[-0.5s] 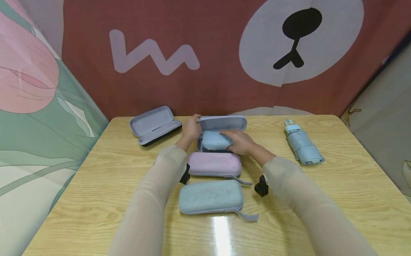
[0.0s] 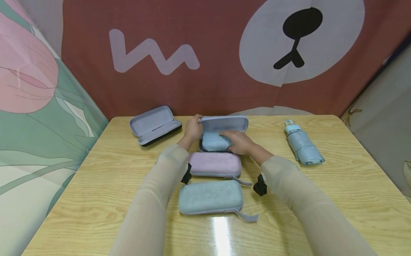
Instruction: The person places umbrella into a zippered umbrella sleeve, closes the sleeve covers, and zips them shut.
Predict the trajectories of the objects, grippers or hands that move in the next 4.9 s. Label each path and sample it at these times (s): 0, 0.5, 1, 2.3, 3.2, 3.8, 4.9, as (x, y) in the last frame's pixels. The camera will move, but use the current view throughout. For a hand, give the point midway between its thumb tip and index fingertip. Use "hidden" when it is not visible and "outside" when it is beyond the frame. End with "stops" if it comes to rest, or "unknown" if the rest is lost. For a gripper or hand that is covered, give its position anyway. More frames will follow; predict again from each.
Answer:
left hand: (202, 120) (203, 120) (204, 120) (209, 122) (209, 123) (209, 130) (207, 133)
right hand: (224, 141) (223, 143) (244, 140) (246, 147) (245, 150) (246, 145) (249, 134)

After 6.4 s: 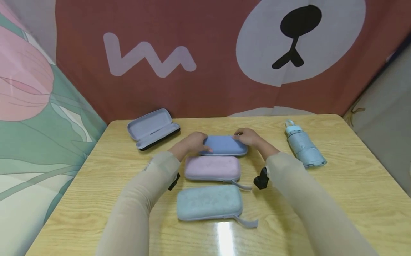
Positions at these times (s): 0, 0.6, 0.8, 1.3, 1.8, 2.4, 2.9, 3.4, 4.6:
blue zippered umbrella case: (223, 145) (224, 147) (225, 147) (225, 148) (223, 146) (219, 141) (218, 141) (219, 139) (221, 137)
right hand: (235, 135) (228, 135) (231, 137) (235, 138) (246, 138) (247, 144) (245, 148) (235, 145) (236, 139)

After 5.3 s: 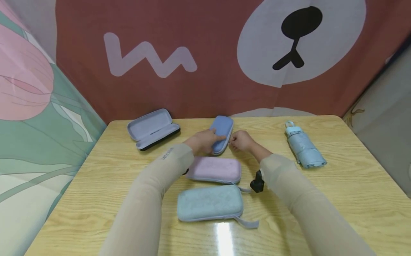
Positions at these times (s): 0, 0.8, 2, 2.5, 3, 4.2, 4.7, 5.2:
blue zippered umbrella case: (220, 135) (213, 135) (225, 146) (231, 151) (239, 153) (248, 158) (254, 161) (260, 165)
left hand: (223, 146) (226, 142) (221, 143) (228, 148) (234, 149) (244, 154) (248, 157) (254, 160)
right hand: (233, 145) (236, 149) (253, 152) (258, 165) (261, 171) (266, 179) (287, 159) (301, 147)

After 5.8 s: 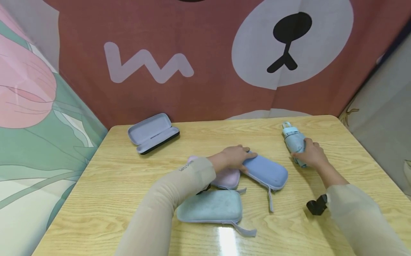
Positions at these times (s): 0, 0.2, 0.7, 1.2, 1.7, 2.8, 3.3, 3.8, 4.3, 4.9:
blue zippered umbrella case: (265, 171) (266, 173) (272, 183) (269, 181) stops
light blue folded umbrella: (299, 146) (299, 145) (298, 146) (293, 145) (280, 143) (253, 135) (245, 135) (240, 134) (236, 135) (234, 135)
left hand: (256, 164) (257, 166) (262, 174) (255, 167) (231, 157) (188, 143) (170, 139) (151, 138) (144, 143) (151, 147)
right hand: (301, 147) (301, 148) (302, 147) (298, 147) (286, 146) (261, 139) (253, 138) (248, 137) (244, 138) (242, 138)

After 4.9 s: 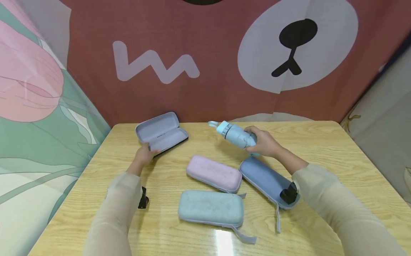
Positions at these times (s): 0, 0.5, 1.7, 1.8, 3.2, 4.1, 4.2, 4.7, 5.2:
light blue folded umbrella: (238, 137) (237, 137) (234, 140) (234, 140) (230, 144) (224, 145) stops
black umbrella case with grey lining: (162, 134) (174, 135) (205, 134) (209, 135) (221, 136) stops
left hand: (154, 146) (165, 146) (195, 142) (198, 142) (208, 144) stops
right hand: (246, 140) (245, 140) (242, 143) (242, 143) (239, 145) (233, 146) (232, 146) stops

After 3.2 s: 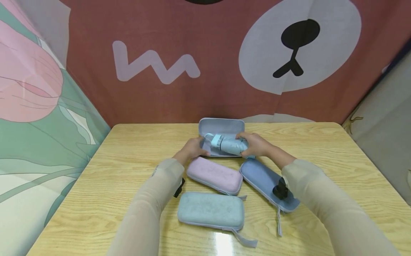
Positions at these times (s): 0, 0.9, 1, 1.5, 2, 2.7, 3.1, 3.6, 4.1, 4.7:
left hand: (209, 145) (211, 146) (212, 146) (212, 145) (212, 146) (212, 146) (212, 145) (212, 145) (209, 140) (205, 133)
right hand: (240, 147) (234, 147) (233, 147) (230, 148) (230, 148) (244, 141) (248, 127) (246, 124) (243, 127) (244, 138)

